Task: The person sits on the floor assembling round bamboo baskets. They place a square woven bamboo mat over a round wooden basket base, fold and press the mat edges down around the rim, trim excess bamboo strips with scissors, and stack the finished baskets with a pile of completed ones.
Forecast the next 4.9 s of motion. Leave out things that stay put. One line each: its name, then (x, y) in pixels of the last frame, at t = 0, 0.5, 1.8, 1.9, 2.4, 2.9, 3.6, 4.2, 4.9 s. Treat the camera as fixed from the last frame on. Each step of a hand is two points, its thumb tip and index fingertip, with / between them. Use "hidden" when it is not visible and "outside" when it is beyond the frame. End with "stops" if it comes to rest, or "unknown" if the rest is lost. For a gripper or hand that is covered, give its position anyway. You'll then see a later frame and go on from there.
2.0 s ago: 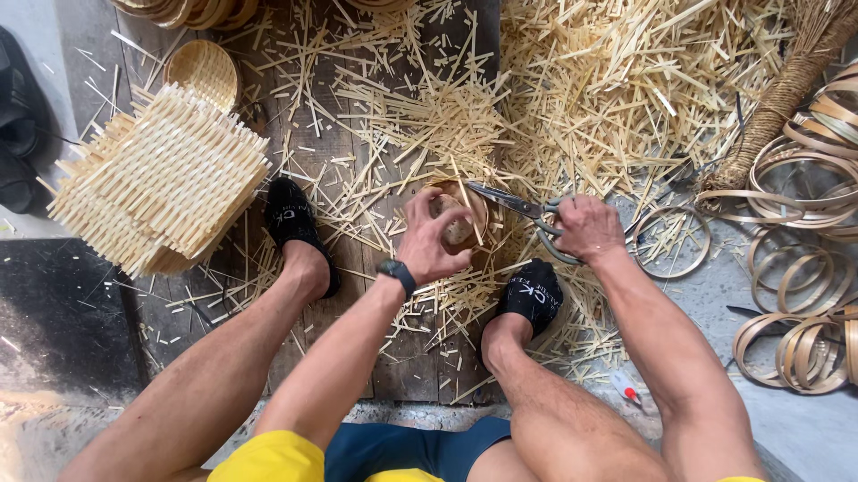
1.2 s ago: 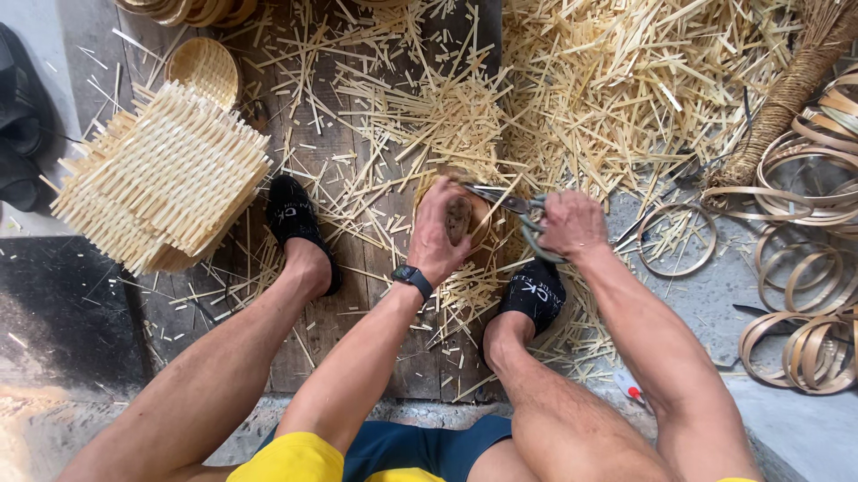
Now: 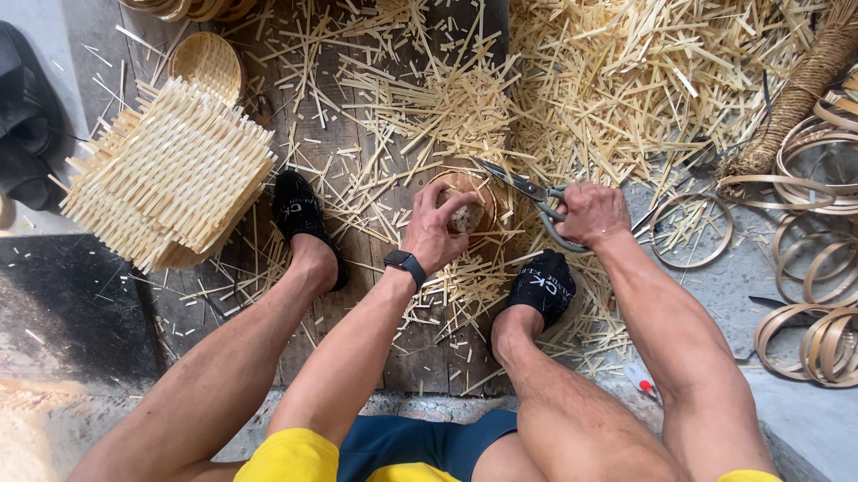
large metal scissors: (536, 193) (557, 189) (597, 170) stops
round wooden basket mold: (463, 212) (463, 220) (483, 214) (479, 222) (474, 235) (480, 243) (465, 210) (437, 198) (426, 220)
small round bamboo basket: (463, 199) (459, 202) (475, 223) (473, 228) (462, 212) (443, 222) hidden hidden hidden
square woven bamboo mat: (185, 163) (185, 163) (185, 163) (185, 163) (185, 163) (185, 163) (185, 163) (173, 135) (374, 145)
left hand: (462, 236)/(474, 197) (450, 244)/(482, 216) (448, 219)/(454, 222) (449, 232)/(453, 236) (450, 229)/(451, 218) (428, 177)/(432, 184) (447, 186)/(452, 205) (230, 188)/(198, 161) (372, 202)/(381, 185)
right hand: (562, 207)/(574, 204) (576, 202)/(594, 208) (510, 225)/(507, 233) (504, 228)/(504, 238) (508, 223)/(512, 226) (507, 225)/(494, 241) (514, 199)/(479, 201) (469, 200)/(466, 186) (504, 190)/(486, 186)

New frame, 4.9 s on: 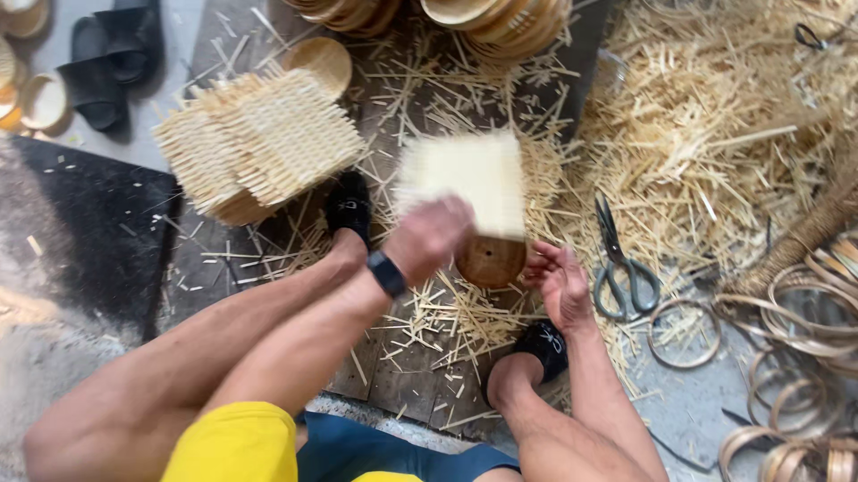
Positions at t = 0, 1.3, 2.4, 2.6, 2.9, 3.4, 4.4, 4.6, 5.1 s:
square woven bamboo mat: (463, 183) (497, 261) stops
bamboo rim ring: (684, 333) hidden (526, 286) (501, 248) (494, 277) (491, 266) stops
left hand: (448, 228)/(464, 217) (486, 226)/(470, 197) (478, 200)/(493, 233) (450, 189)/(455, 212) (484, 219)/(461, 233) (457, 244)/(457, 240) (455, 246)/(454, 242) stops
right hand: (554, 256)/(536, 248) (681, 332)/(685, 329) (537, 256)/(547, 234) (581, 231)/(547, 240) (546, 239)/(545, 266) (531, 267)/(536, 261) (524, 268)/(529, 262) stops

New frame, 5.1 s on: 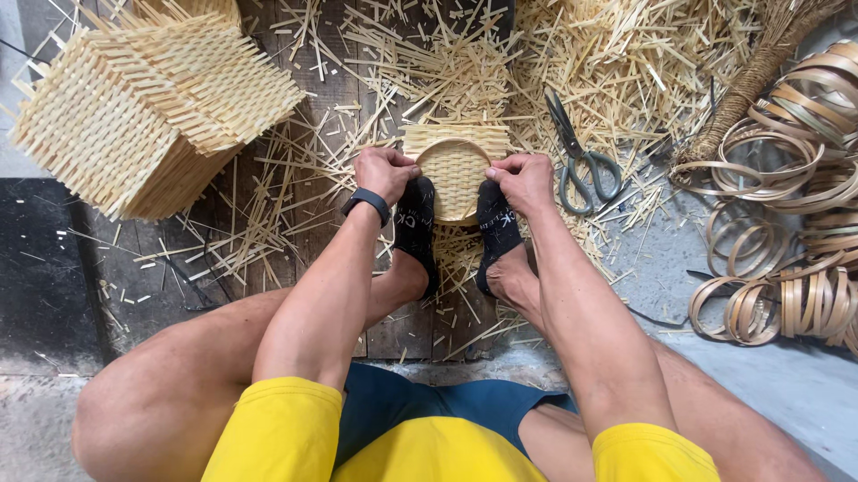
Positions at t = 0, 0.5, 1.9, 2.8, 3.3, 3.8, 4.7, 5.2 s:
large metal scissors: (576, 154) (576, 154) (576, 154) (574, 182) (535, 167) (537, 160) (531, 160) (522, 157)
round wooden basket mold: hidden hidden hidden (541, 116) (527, 128) (525, 113) (527, 120) (526, 135)
square woven bamboo mat: (454, 171) (464, 169) (489, 148) (484, 143) (479, 148) (471, 144) (470, 150) (470, 156)
left hand: (417, 170)/(411, 162) (467, 137)/(469, 126) (480, 162)/(479, 140) (498, 176)/(510, 145) (487, 184)/(482, 141) (481, 170)/(461, 124) (471, 170)/(480, 138) (484, 186)/(493, 154)
right hand: (491, 171)/(495, 164) (444, 208)/(441, 225) (658, 157)/(688, 139) (560, 195)/(580, 203) (556, 178)/(572, 180) (550, 175)/(571, 166) (533, 184)/(564, 164) (537, 174)/(559, 157)

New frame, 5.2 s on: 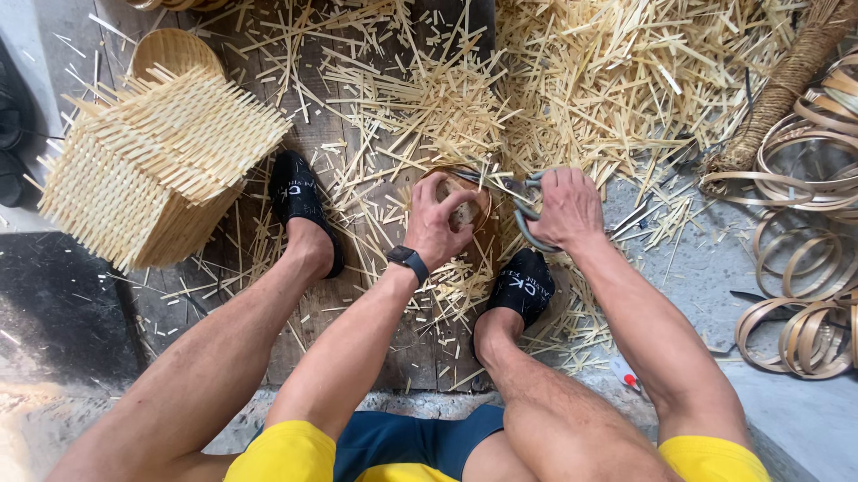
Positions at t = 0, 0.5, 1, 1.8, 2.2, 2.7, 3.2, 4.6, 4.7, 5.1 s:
large metal scissors: (515, 190) (517, 190) (522, 188) (515, 185) (576, 165) (577, 152) stops
round wooden basket mold: (460, 208) (451, 198) (448, 195) (450, 202) (449, 205) (449, 205) (451, 203) (455, 204) (456, 199) (499, 205)
square woven bamboo mat: (453, 197) (442, 187) (445, 191) (450, 195) (451, 187) (464, 208) (458, 203) (455, 186) (457, 181) (389, 95)
left hand: (468, 229)/(472, 197) (454, 226)/(459, 184) (447, 224)/(449, 181) (436, 224)/(464, 196) (427, 157)/(425, 155) (453, 173)/(448, 165) (431, 209)/(437, 208) (455, 168)/(458, 171) (451, 162)/(453, 171) (336, 38)/(358, 76)
right hand: (532, 208)/(555, 190) (547, 200)/(556, 201) (547, 199)/(561, 194) (544, 202)/(558, 188) (573, 202)/(607, 175) (491, 194)/(496, 192) (489, 206)/(490, 218) (456, 217)/(471, 212) (454, 216)/(470, 211) (533, 211)/(513, 190)

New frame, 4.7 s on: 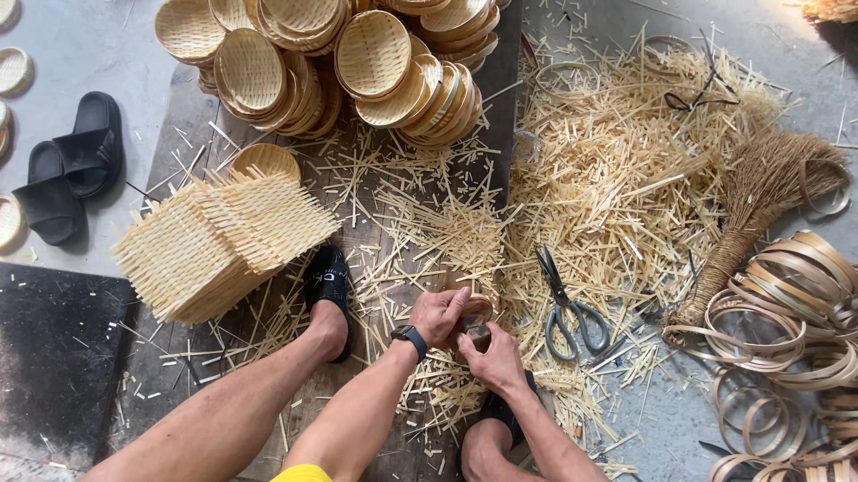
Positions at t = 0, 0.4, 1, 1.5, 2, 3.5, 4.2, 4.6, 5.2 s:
round wooden basket mold: (475, 323) (508, 333) (465, 329) (454, 310) (455, 309) hidden hidden hidden hidden
square woven bamboo mat: (468, 309) (426, 235) hidden hidden hidden hidden hidden hidden hidden
square woven bamboo mat: (268, 222) (268, 222) (268, 222) (267, 210) (280, 181) (457, 317) (458, 326) stops
bunch of bamboo rings: (752, 333) (752, 333) (752, 333) (752, 333) (752, 333) (752, 333) (752, 333) (748, 358) (717, 401)
left hand: (467, 293)/(464, 300) (398, 192)/(405, 218) (451, 303)/(452, 303) (302, 235)/(300, 225) (285, 179)/(281, 185) (427, 317)/(419, 308) (421, 318)/(395, 293) (397, 304)/(369, 284) (384, 314)/(362, 292)
right hand: (463, 337)/(475, 336) (531, 344)/(513, 324) (495, 322)/(475, 319) (477, 316)/(471, 315) (505, 323)/(492, 325) (483, 329)/(489, 326) (637, 338)/(665, 329) (696, 384)/(699, 384) (637, 423)/(635, 427)

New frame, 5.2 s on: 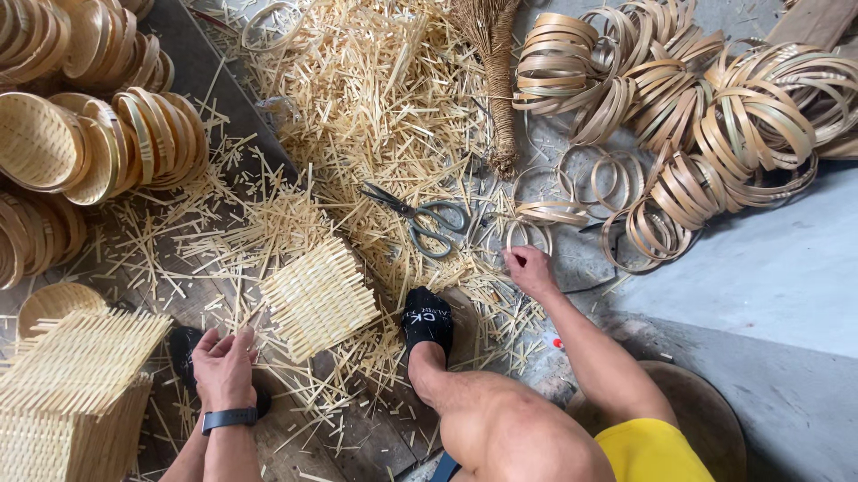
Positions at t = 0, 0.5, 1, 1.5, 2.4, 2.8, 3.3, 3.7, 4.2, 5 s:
square woven bamboo mat: (319, 297) (319, 297) (319, 297) (319, 297) (319, 297) (319, 297) (319, 297) (319, 297) (319, 297) (318, 275)
bamboo rim ring: (528, 241) (355, 258) (306, 387) (229, 308) (244, 311) (320, 296) (322, 297) (316, 290) (317, 290) (321, 285)
left hand: (246, 333)/(218, 331) (310, 263)/(324, 245) (199, 295)/(248, 322) (144, 287)/(183, 311) (185, 289)/(192, 311) (284, 308)/(276, 301) (289, 311)/(281, 308) (285, 301)/(275, 301) (285, 300)/(277, 298) (296, 254)/(299, 248)
right hand: (501, 249)/(505, 252) (363, 327)/(357, 315) (237, 362)/(223, 348) (202, 299)/(212, 279) (267, 274)/(273, 282) (345, 274)/(346, 265) (351, 273)/(350, 267) (341, 265)/(344, 262) (339, 267)/(342, 262) (324, 312)/(332, 328)

